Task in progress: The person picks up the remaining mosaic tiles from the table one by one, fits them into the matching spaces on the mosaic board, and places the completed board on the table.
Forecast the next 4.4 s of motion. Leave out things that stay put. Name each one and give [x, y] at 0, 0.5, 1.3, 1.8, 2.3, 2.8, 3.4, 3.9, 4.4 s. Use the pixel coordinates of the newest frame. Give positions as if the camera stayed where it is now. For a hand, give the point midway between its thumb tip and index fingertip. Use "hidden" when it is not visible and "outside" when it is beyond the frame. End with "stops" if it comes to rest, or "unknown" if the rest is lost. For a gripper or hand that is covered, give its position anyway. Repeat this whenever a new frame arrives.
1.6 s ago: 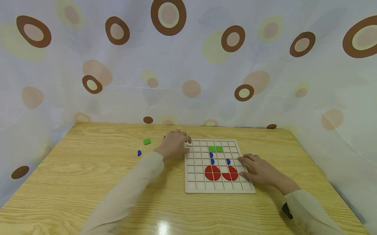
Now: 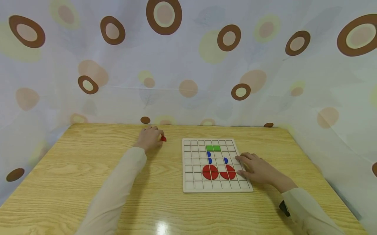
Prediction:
left hand: [169, 139] [170, 139] [168, 140] [168, 139] [167, 140] [168, 141] [167, 141] [169, 141] [175, 143]

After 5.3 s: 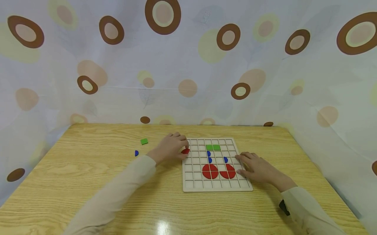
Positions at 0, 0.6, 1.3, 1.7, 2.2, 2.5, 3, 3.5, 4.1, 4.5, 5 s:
red quarter-circle tile: [186, 151] [199, 157] [215, 161] [220, 162] [222, 164] [223, 165] stops
left hand: [191, 151] [205, 156] [219, 160] [224, 163] [226, 165] stops

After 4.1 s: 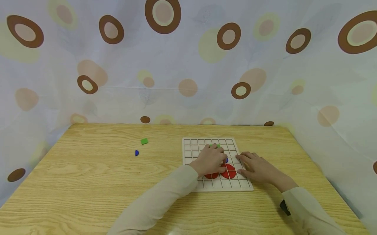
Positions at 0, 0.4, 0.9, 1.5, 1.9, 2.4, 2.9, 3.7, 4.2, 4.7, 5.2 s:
left hand: [228, 164] [227, 165] [226, 165] [223, 163] [216, 160] [200, 157] [181, 154] [153, 150] [144, 151] stops

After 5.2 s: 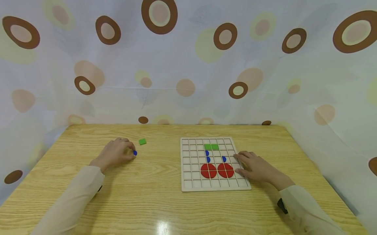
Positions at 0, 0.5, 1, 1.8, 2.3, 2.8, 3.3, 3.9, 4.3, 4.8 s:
blue semicircle tile: [135, 153] [136, 153] [145, 153] [167, 156] [183, 156] [198, 155] [211, 151] [220, 150] [222, 151] [223, 152]
left hand: [142, 153] [143, 152] [151, 153] [172, 155] [188, 155] [202, 154] [214, 152] [223, 149] stops

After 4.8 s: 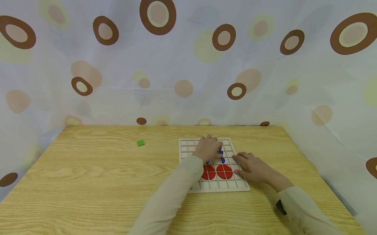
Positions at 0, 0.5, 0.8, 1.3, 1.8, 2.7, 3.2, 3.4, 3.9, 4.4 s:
left hand: [225, 152] [226, 152] [225, 152] [226, 153] [226, 153] [225, 153] [220, 151] [216, 150] [203, 147] [186, 145]

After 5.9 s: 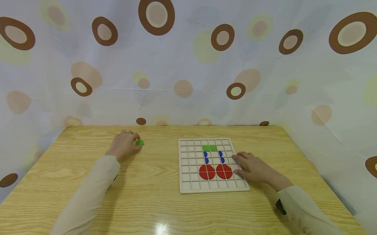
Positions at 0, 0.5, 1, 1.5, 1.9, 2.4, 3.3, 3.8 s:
green square tile: [140, 143] [141, 143] [141, 143] [148, 141] [160, 141] [171, 142] [196, 148] [205, 149]
left hand: [147, 142] [147, 143] [147, 143] [154, 142] [164, 141] [176, 142] [199, 148] [208, 149]

